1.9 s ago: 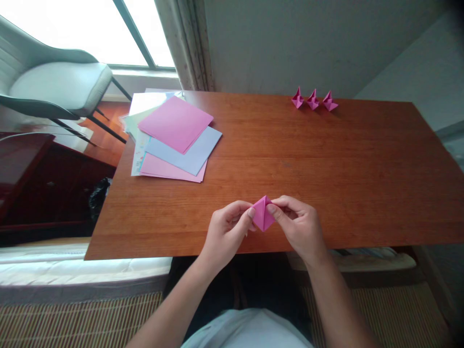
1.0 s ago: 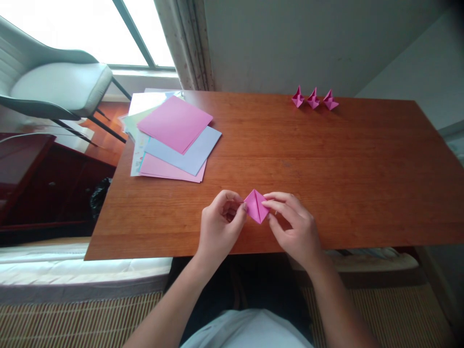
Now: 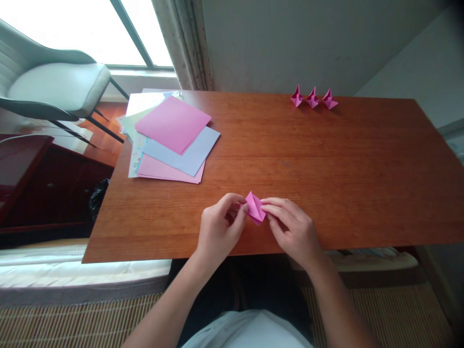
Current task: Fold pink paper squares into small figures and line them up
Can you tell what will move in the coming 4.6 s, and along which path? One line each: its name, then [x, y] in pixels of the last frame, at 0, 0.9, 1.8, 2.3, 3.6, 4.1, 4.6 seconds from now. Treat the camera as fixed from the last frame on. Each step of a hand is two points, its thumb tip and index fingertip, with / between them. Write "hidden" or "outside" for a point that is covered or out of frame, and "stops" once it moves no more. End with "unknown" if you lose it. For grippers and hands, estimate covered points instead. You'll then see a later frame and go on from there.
left hand: [248, 208]/[247, 209] [243, 214]/[252, 205] [247, 219]/[253, 214] [250, 218]/[254, 215] [249, 216]/[255, 211] stops
right hand: [272, 215]/[259, 211] [271, 213]/[258, 210] [263, 214]/[253, 209] [263, 213]/[255, 200] [265, 211]/[256, 208] stops

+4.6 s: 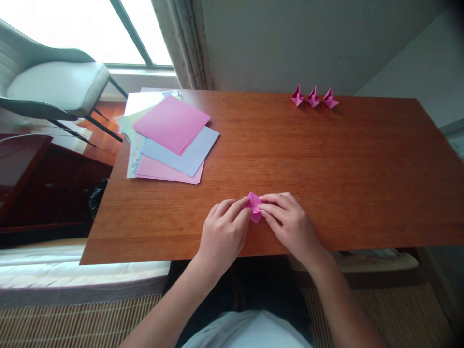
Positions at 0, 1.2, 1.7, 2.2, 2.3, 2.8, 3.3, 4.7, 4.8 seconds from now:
left hand: [247, 216]/[253, 211] [248, 217]/[254, 211] [251, 216]/[255, 210] [248, 209]/[252, 206] [247, 209]/[252, 206] [247, 213]/[252, 205] [242, 213]/[249, 209] [240, 207]/[240, 211] [239, 209]/[239, 210]
right hand: [264, 212]/[254, 210] [264, 214]/[252, 207] [264, 213]/[254, 209] [261, 205]/[256, 204] [261, 206]/[254, 205] [258, 213]/[252, 213] [258, 211]/[250, 213] stops

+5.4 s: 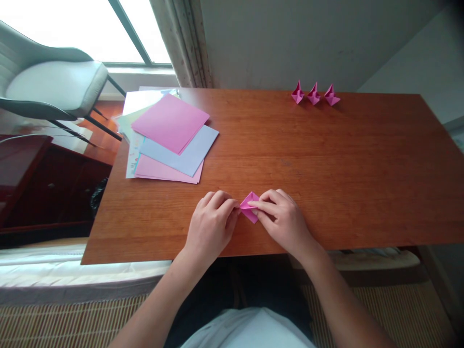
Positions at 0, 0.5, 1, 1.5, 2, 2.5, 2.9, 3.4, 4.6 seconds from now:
left hand: [237, 209]/[240, 209] [244, 215]/[253, 205] [247, 210]/[252, 209] [247, 209]/[251, 208] [246, 204]/[249, 208] [246, 202]/[252, 200] [246, 199]/[250, 197] stops
right hand: [255, 209]/[247, 206] [255, 209]/[249, 207] [262, 210]/[255, 207] [268, 207]/[260, 206] [260, 203]/[258, 206] [259, 199]/[258, 203] [258, 196]/[260, 204] [258, 196]/[260, 203] [271, 200]/[263, 201]

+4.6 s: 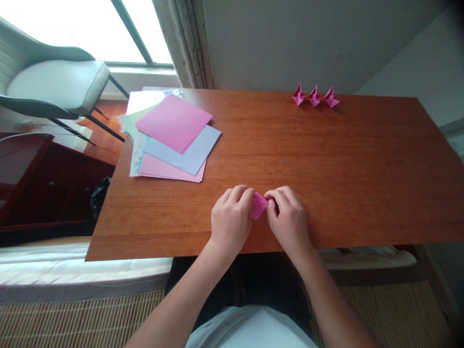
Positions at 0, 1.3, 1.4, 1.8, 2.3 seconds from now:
left hand: [250, 198]/[255, 195] [237, 198]/[246, 196] [234, 197]/[241, 199] [241, 201]/[239, 203] [242, 200]/[241, 202]
right hand: [272, 199]/[264, 200] [260, 197]/[260, 198] stops

